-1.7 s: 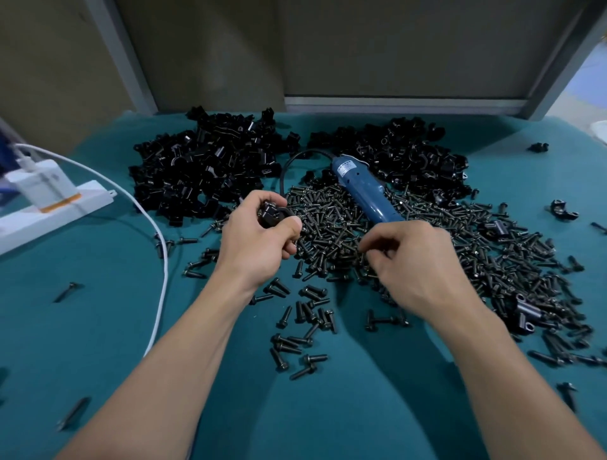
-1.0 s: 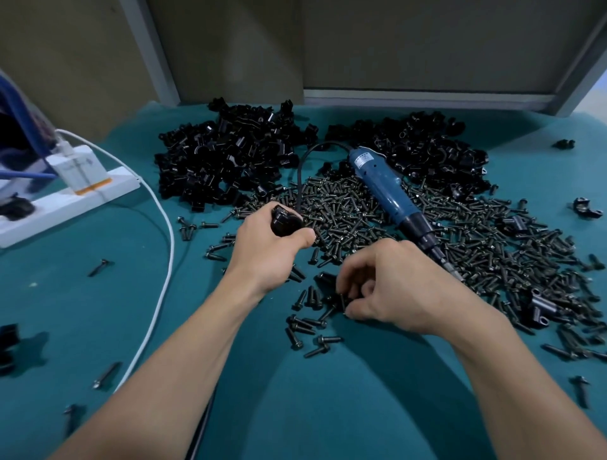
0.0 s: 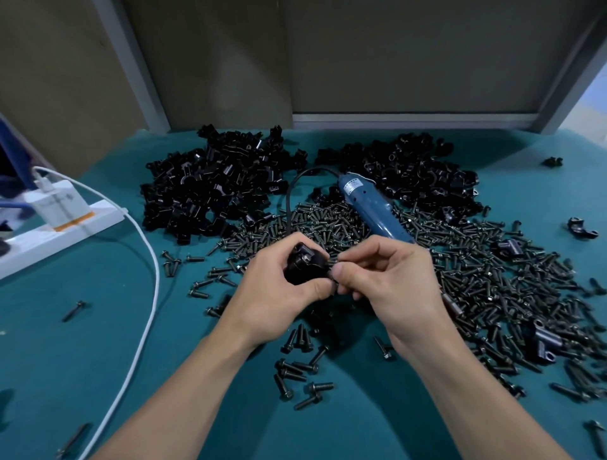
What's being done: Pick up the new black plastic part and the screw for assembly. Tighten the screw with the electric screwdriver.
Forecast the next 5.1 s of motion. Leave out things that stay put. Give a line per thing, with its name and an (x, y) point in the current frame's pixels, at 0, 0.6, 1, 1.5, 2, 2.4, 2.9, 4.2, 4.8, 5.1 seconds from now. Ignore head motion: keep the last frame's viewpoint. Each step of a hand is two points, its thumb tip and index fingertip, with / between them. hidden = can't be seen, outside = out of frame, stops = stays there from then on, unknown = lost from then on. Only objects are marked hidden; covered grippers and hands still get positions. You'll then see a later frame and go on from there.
black plastic clamp assembly: (305, 265) (312, 272) (312, 269) (313, 270) (317, 280) (312, 275) (325, 266) (223, 227) (298, 269) (309, 275)
dark metal screw: (331, 269) (332, 272) (333, 270) (335, 269) (333, 271) (333, 273) hidden (233, 203) (322, 271) (328, 267)
blue electric screwdriver: (387, 225) (387, 225) (387, 225) (387, 225) (387, 225) (387, 225) (387, 225) (415, 214) (438, 221) (435, 230)
left hand: (336, 284)/(327, 263) (341, 294)/(338, 273) (338, 290)/(331, 275) (336, 290)/(334, 272) (335, 300)/(337, 278) (334, 293)/(333, 272) (359, 278)/(346, 254) (240, 206)/(245, 229) (328, 278)/(311, 278) (341, 287)/(326, 284)
right hand: (329, 273)/(337, 262) (333, 249)/(352, 292) (335, 252)/(341, 283) (340, 256)/(346, 289) (340, 266)/(347, 283) (339, 271)/(335, 284) (352, 243)/(360, 280) (405, 201)/(396, 211) (418, 190)/(427, 196) (420, 200)/(428, 207)

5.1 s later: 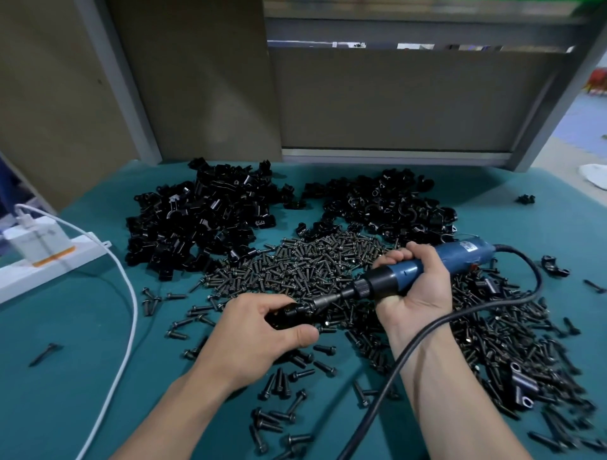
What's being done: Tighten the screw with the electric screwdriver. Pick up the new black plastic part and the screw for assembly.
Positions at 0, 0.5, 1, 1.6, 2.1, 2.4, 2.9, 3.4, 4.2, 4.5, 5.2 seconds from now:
black plastic clamp assembly: (289, 316) (283, 317) (286, 319) (286, 320) (286, 319) (286, 316) (266, 299) (252, 281) (275, 278) (169, 284) outside
blue electric screwdriver: (414, 270) (405, 270) (410, 272) (408, 271) (410, 271) (403, 269) (418, 250) (364, 259) (371, 280) stops
left hand: (320, 330)/(306, 325) (318, 330)/(307, 327) (319, 331)/(304, 331) (318, 331)/(299, 335) (320, 330)/(295, 336) (318, 325)/(289, 337) (271, 270)/(264, 308) (247, 260)/(264, 266) (256, 261)/(270, 250) (168, 256)/(174, 253) outside
right hand: (398, 241)/(407, 247) (391, 241)/(400, 248) (393, 244)/(403, 251) (392, 244)/(402, 250) (394, 241)/(403, 246) (393, 240)/(399, 239) (406, 230)/(412, 224) (347, 270)/(374, 246) (278, 279)/(276, 272) (184, 268)/(176, 271) outside

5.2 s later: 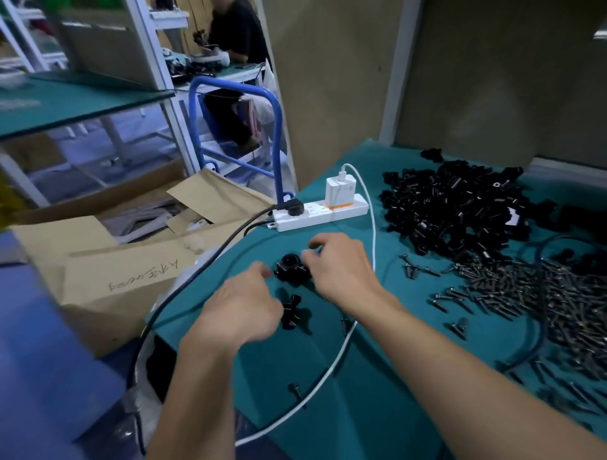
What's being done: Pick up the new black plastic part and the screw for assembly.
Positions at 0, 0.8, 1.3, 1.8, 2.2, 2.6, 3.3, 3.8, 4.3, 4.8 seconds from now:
black plastic clamp assembly: (292, 269) (316, 268) hidden hidden hidden hidden hidden hidden hidden hidden
black plastic clamp body: (289, 311) (505, 273) (571, 307) (582, 303) (570, 298) (580, 303) (565, 299) (584, 302) (561, 309) (561, 303)
left hand: (264, 305)/(272, 272) (492, 270)/(502, 277) (550, 312)/(583, 312) outside outside outside (578, 295)/outside (598, 302)/outside outside outside/(600, 321)
right hand: (310, 254)/(310, 260) (497, 288)/(485, 273) (587, 320)/(595, 296) (604, 316)/(593, 307) (581, 319)/(558, 319) outside/(603, 340) outside outside (602, 329)/outside (591, 328)/outside

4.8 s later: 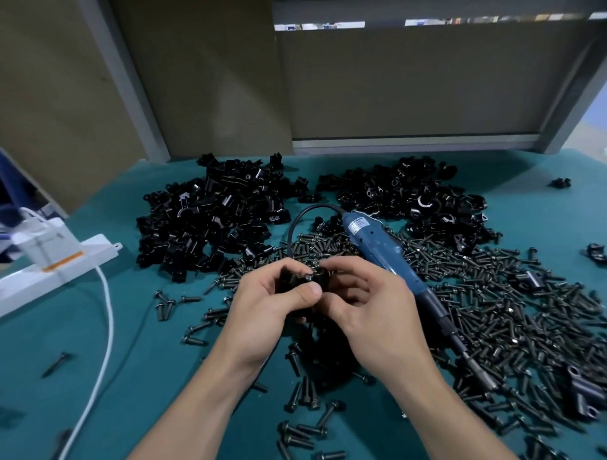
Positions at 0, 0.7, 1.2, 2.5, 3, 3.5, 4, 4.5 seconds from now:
black plastic clamp body: (293, 282) (321, 257) (327, 260) (264, 276) (279, 283) (280, 285) (297, 285) (284, 282)
black plastic clamp half: (320, 278) (441, 206) hidden hidden hidden hidden hidden hidden
black plastic clamp half: hidden hidden (424, 199) (355, 203) (355, 177) hidden hidden hidden
black plastic clamp half: hidden hidden hidden hidden hidden (367, 192) (337, 262) (314, 287)
left hand: (319, 290)/(315, 289) (336, 257)/(348, 251) (338, 262)/(348, 256) (292, 271)/(294, 258) (296, 286)/(306, 258) (295, 290)/(309, 261) (330, 289)/(329, 258) (313, 287)/(313, 255)
right hand: (317, 297)/(319, 267) (455, 218)/(426, 198) (452, 208)/(425, 208) (371, 211)/(364, 195) (366, 195)/(360, 182) (380, 192)/(363, 191) (323, 268)/(345, 258) (321, 308)/(308, 280)

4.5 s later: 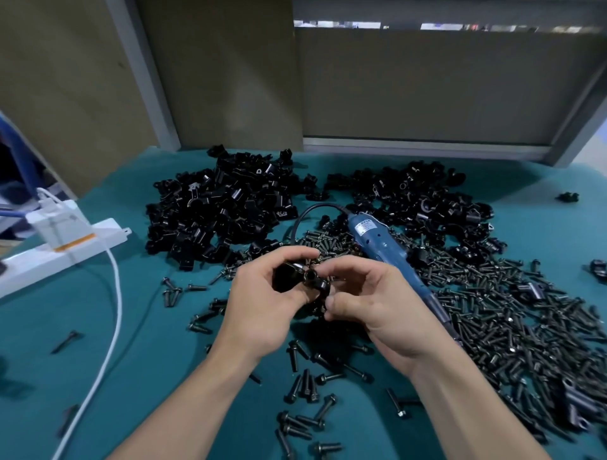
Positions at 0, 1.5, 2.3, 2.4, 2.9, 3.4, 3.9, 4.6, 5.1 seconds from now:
black plastic clamp body: (291, 277) (294, 279) (296, 275) (300, 275) (303, 272) (313, 278) (306, 277) (317, 265) (303, 253)
black plastic clamp half: (321, 284) (314, 276) (309, 276) (311, 276) (316, 274) (322, 277) (325, 273) (330, 267) (316, 253)
left hand: (319, 283)/(321, 252) (318, 298)/(307, 306) (308, 314)/(312, 277) (306, 313)/(308, 279) (312, 264)/(309, 277) (308, 249)/(321, 276) (319, 258)/(315, 292) (322, 258)/(329, 239) (321, 259)/(322, 241)
right hand: (325, 304)/(315, 276) (315, 284)/(310, 259) (310, 285)/(308, 259) (315, 282)/(313, 257) (308, 290)/(309, 262) (313, 288)/(317, 258) (313, 299)/(314, 262) (321, 285)/(328, 250) (331, 283)/(339, 239)

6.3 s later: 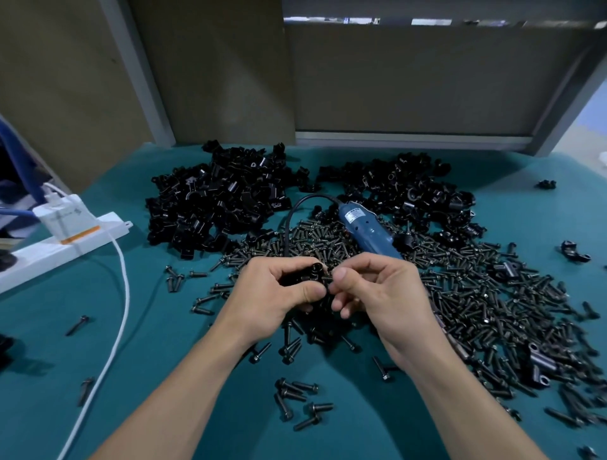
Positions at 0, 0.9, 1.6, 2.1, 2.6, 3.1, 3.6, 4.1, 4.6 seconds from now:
left hand: (322, 289)/(325, 268) (327, 285)/(323, 259) (329, 286)/(322, 255) (334, 284)/(338, 258) (341, 289)/(340, 266) (327, 288)/(336, 266) (332, 284)/(335, 246) (333, 279)/(341, 255) (329, 272)/(337, 265)
right hand: (332, 273)/(332, 276) (330, 263)/(332, 279) (337, 262)/(339, 278) (336, 262)/(342, 283) (330, 270)/(334, 281) (330, 276)/(322, 270) (333, 272)/(327, 272) (334, 274)/(330, 279) (328, 275)/(326, 267)

